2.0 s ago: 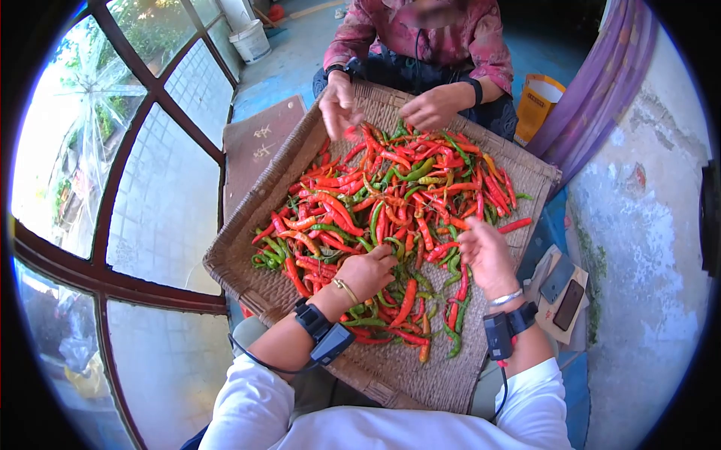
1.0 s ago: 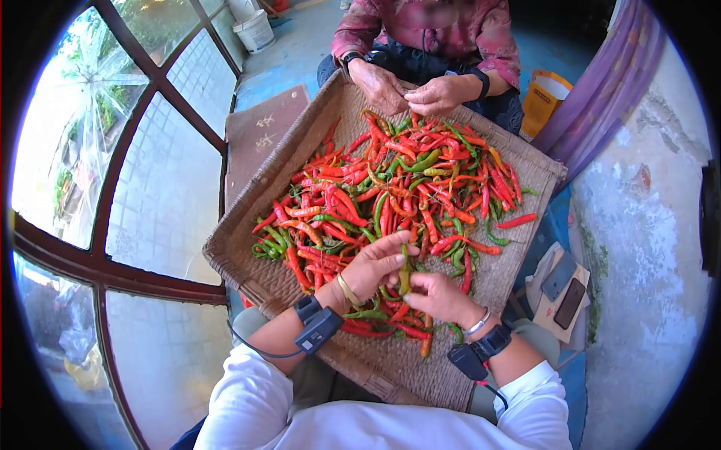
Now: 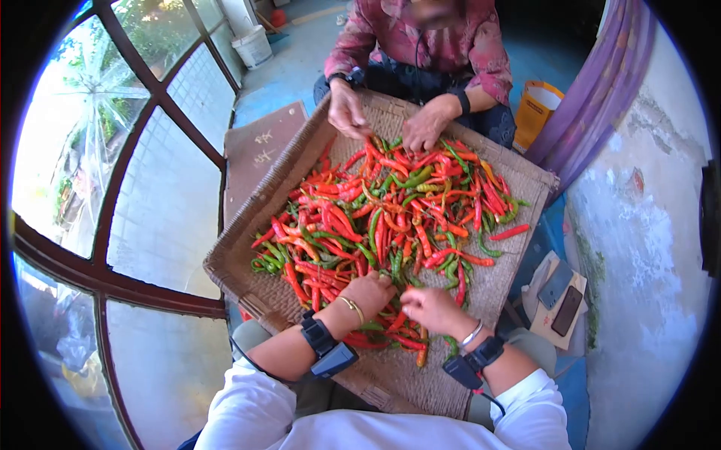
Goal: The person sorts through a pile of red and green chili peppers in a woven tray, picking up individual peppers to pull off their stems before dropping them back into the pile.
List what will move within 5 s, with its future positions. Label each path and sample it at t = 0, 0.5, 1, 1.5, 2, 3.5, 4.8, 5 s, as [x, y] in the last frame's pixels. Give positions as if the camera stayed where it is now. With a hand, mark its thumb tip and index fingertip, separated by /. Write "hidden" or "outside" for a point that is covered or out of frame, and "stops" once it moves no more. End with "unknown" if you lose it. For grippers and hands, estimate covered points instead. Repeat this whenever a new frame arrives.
left hand: [382, 299]/[389, 292] [387, 301]/[390, 284] [402, 293]/[403, 282] [409, 298]/[415, 284] [400, 291]/[397, 280] [336, 255]/[335, 232] [356, 325]/[362, 311] [352, 323]/[353, 305]
right hand: [404, 309]/[405, 302] [398, 320]/[400, 311] [390, 312]/[394, 306] [422, 283]/[413, 285] [419, 280]/[423, 275] [414, 291]/[407, 289] [387, 328]/[381, 323] [384, 336]/[376, 335]

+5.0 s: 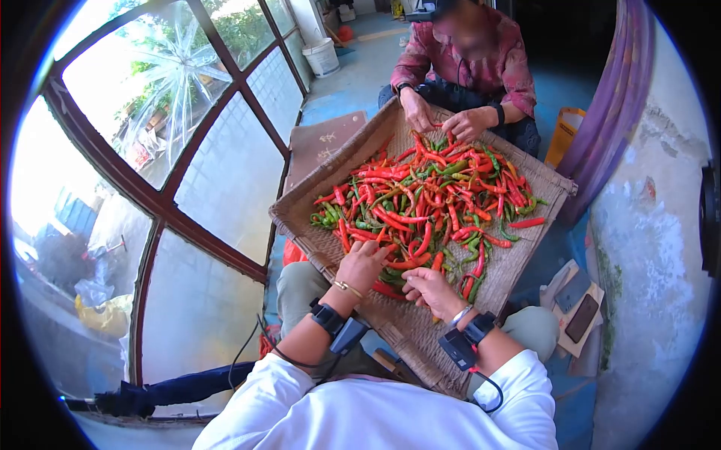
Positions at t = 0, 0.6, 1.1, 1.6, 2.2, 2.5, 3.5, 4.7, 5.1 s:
orange-red chili pepper: [403, 264] [422, 257] [455, 252] hidden hidden hidden hidden hidden hidden
red chili pepper: hidden hidden hidden hidden [424, 257] [428, 245] [504, 179] hidden hidden
long orange-red chili pepper: hidden hidden hidden hidden hidden hidden hidden [428, 263] [449, 247]
left hand: [385, 263]/[389, 248] [405, 264]/[403, 260] [400, 250]/[402, 247] [402, 257]/[405, 250] [427, 257]/[415, 252] [428, 247]/[421, 245] [430, 264]/[430, 258] [418, 267]/[414, 264] [425, 269]/[435, 260]
right hand: [410, 277]/[403, 278] [423, 268]/[431, 264] [447, 255]/[454, 260] [486, 219]/[482, 215] [438, 245]/[435, 245] [434, 243]/[435, 247] [513, 184]/[504, 187] [435, 270]/[432, 266] [454, 226]/[452, 232]

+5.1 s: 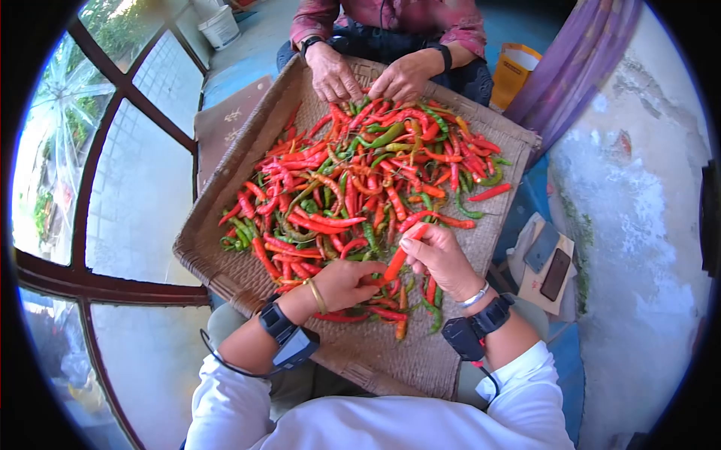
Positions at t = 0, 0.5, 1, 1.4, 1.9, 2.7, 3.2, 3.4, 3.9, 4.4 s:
long orange-red chili pepper: [401, 254] [424, 242] [463, 185] stops
curved orange-red chili pepper: hidden hidden [377, 243] [397, 246] hidden hidden hidden hidden hidden hidden
long wrinkled red chili pepper: hidden hidden hidden hidden hidden [387, 254] [402, 237] [420, 238] [435, 222] [456, 207]
left hand: [376, 293]/[386, 276] [369, 284]/[386, 275] [367, 252]/[376, 244] [357, 247]/[350, 236] [324, 233]/[323, 228] [371, 268]/[371, 250] [367, 254]/[364, 243] [374, 266]/[373, 256] [379, 263]/[381, 261] [380, 281]/[379, 280]
right hand: [405, 241]/[405, 248] [430, 214]/[424, 224] [396, 239]/[388, 232] [418, 222]/[414, 230] [408, 227]/[397, 226] [381, 252]/[372, 256] [429, 217]/[416, 226] [385, 253]/[380, 250] [413, 228]/[406, 225] [422, 213]/[415, 215]

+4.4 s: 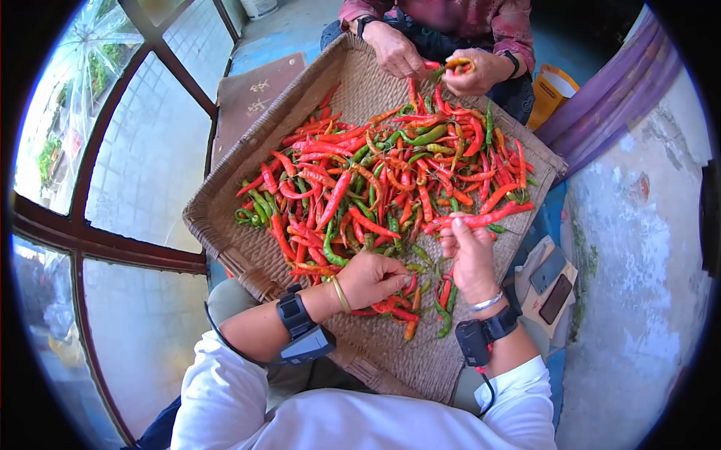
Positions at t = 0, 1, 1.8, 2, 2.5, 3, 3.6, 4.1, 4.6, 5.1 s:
long wrinkled red chili pepper: [487, 218] [488, 194] [488, 194] hidden hidden hidden hidden hidden hidden hidden
short orange-red chili pepper: hidden [393, 279] [459, 216] hidden hidden hidden hidden hidden hidden hidden
long tapered red chili pepper: [333, 199] [333, 199] [353, 192] [388, 213] [423, 250] [434, 244] hidden hidden hidden hidden
brownish-green chili pepper: hidden hidden hidden hidden hidden hidden hidden hidden [399, 246] [421, 245]
left hand: [405, 280]/[403, 278] [391, 244]/[399, 244] [348, 215]/[338, 191] [373, 230]/[367, 212] [407, 269]/[405, 261] [365, 249]/[356, 241] [365, 264]/[356, 253] [376, 260]/[382, 241] [397, 268]/[396, 250] [409, 289]/[413, 274]
right hand: [458, 218]/[449, 219] [406, 258]/[388, 255] [468, 218]/[460, 218] [495, 197]/[486, 189] [415, 251]/[406, 256] [464, 228]/[457, 238] [436, 235]/[426, 232] [400, 268]/[393, 262] [414, 252]/[396, 247] [419, 256]/[411, 255]

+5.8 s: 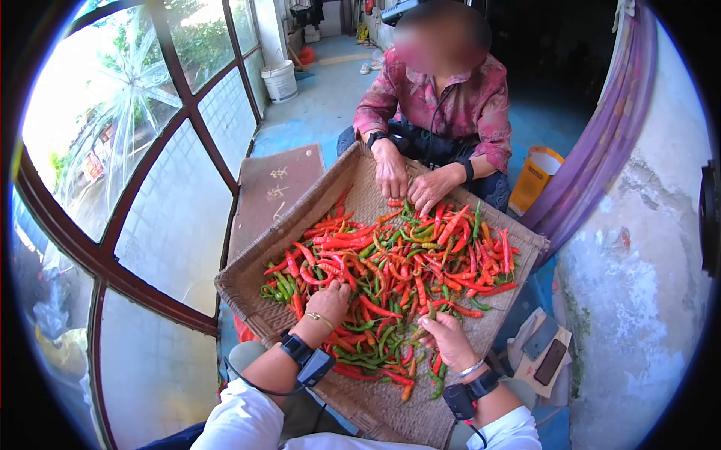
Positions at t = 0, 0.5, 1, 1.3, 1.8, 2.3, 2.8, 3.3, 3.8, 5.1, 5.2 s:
brownish-green chili pepper: [424, 327] [416, 331] [410, 334] [412, 334] hidden hidden hidden hidden hidden hidden hidden
light green chili pepper: hidden hidden hidden hidden hidden [392, 329] [378, 320] [405, 313] [413, 334] hidden hidden
left hand: [348, 304]/[342, 293] [382, 334]/[383, 327] [400, 351]/[405, 344] [395, 349]/[398, 341] [372, 324]/[369, 313] [391, 338]/[386, 328] [377, 317]/[375, 309] [382, 314]/[382, 315] [398, 346]/[398, 339] [397, 338]/[398, 330] [398, 340]/[399, 329]
right hand: [425, 320]/[420, 325] [417, 333]/[412, 329] [408, 335]/[405, 332] [413, 334]/[411, 335] [450, 289]/[443, 285] [396, 340]/[392, 325] [391, 343]/[391, 328] [427, 320]/[413, 306] [428, 315]/[421, 315] [392, 339]/[387, 328] [391, 341]/[387, 333]

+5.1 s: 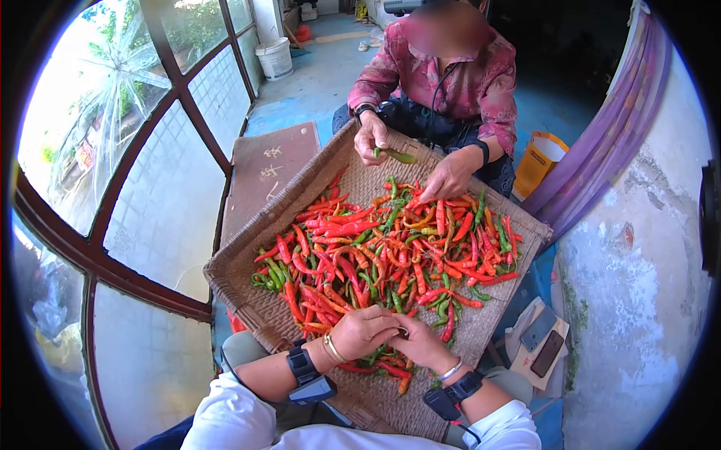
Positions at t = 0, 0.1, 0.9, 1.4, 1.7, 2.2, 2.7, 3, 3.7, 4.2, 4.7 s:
thin curved green chili pepper: [402, 333] [402, 334] [422, 316] hidden hidden hidden hidden hidden hidden hidden hidden
small reddish-orange chili pepper: hidden hidden hidden hidden hidden hidden [401, 311] [407, 324] [409, 323] [444, 302] [489, 261]
left hand: [395, 333]/[396, 325] [396, 336]/[397, 324] [397, 347]/[401, 338] [367, 304]/[368, 291] [341, 271]/[341, 249] [372, 294]/[383, 282] [398, 327]/[403, 307] [402, 337]/[406, 325] [392, 331]/[390, 326] [391, 326]/[392, 323] [381, 302]/[387, 308]
right hand: [389, 333]/[384, 321] [388, 334]/[384, 325] [426, 310]/[424, 306] [448, 286]/[441, 280] [423, 306]/[415, 303] [408, 315]/[413, 297] [399, 328]/[403, 322] [420, 309]/[416, 312] [416, 316]/[415, 313] [459, 289]/[454, 286] [501, 264]/[495, 256]

